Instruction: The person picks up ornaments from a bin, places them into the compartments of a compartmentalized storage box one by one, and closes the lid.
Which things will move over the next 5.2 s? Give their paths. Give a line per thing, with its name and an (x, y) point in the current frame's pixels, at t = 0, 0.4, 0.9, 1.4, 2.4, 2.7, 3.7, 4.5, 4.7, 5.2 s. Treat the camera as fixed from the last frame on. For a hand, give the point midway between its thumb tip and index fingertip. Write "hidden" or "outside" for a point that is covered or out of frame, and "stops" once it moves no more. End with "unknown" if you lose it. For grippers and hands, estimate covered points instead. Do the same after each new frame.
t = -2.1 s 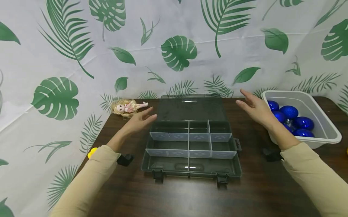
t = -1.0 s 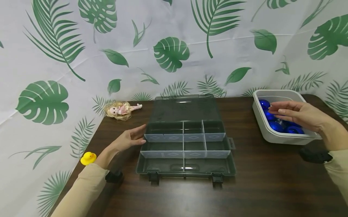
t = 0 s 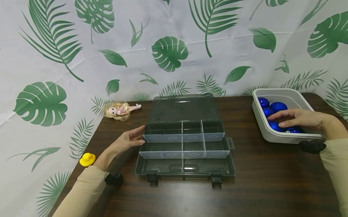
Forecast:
glittery blue ball ornament: (275, 126) (275, 127) (275, 122) (271, 100) (178, 116) (171, 117) (172, 132) stops
right hand: (274, 122) (273, 125) (274, 116) (278, 95) (185, 110) (178, 112) (183, 117) (273, 108) (281, 117) (278, 124)

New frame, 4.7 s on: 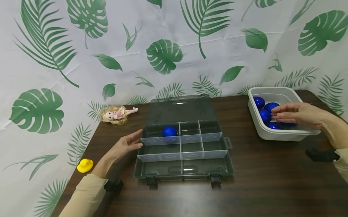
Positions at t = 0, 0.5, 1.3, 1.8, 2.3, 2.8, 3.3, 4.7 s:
shiny blue ball ornament: (273, 126) (273, 126) (271, 124) (272, 113) (244, 104) (199, 118) (190, 123) (188, 132)
right hand: (275, 114) (273, 122) (270, 122) (276, 108) (251, 101) (204, 113) (194, 119) (247, 102)

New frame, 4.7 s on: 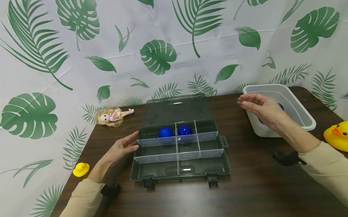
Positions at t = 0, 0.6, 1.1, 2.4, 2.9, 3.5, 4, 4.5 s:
shiny blue ball ornament: (283, 123) (283, 123) (283, 123) (279, 124) (276, 124) (275, 124) (277, 113) (231, 99)
right hand: (242, 101) (279, 113) (279, 117) (270, 121) (270, 119) (270, 121) (273, 107) (235, 91)

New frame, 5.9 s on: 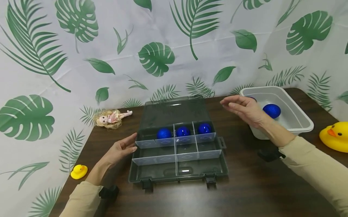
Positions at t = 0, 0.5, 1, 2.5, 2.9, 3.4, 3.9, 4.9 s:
matte blue ball ornament: (258, 116) (258, 116) (258, 116) (243, 99) (199, 113) (165, 133) (162, 142) (164, 150)
right hand: (228, 103) (263, 106) (256, 112) (246, 94) (203, 108) (168, 128) (163, 138) (165, 134)

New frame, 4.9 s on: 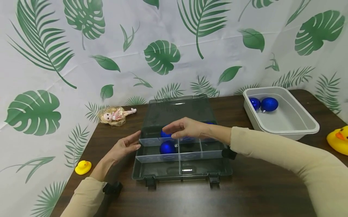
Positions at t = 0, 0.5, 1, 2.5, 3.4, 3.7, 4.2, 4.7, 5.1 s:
glittery blue ball ornament: (269, 104) (270, 104) (270, 104) (271, 98) (201, 129) (196, 134) (194, 137) (191, 140) (189, 146)
right hand: (170, 133) (245, 92) (273, 94) (276, 94) (206, 125) (200, 131) (198, 135) (195, 139) (196, 139)

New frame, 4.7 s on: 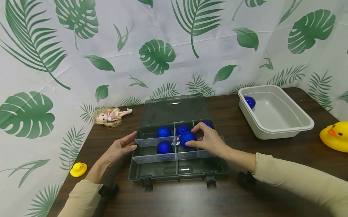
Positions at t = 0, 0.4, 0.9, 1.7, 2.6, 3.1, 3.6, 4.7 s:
glittery blue ball ornament: (188, 140) (186, 145) stops
shiny blue ball ornament: (249, 102) (249, 102) (249, 102) (249, 102) (249, 102) (249, 103) (252, 101) (222, 111)
right hand: (191, 138) (193, 138) (214, 115) (257, 95) (251, 98) (250, 100) (252, 99) (228, 107)

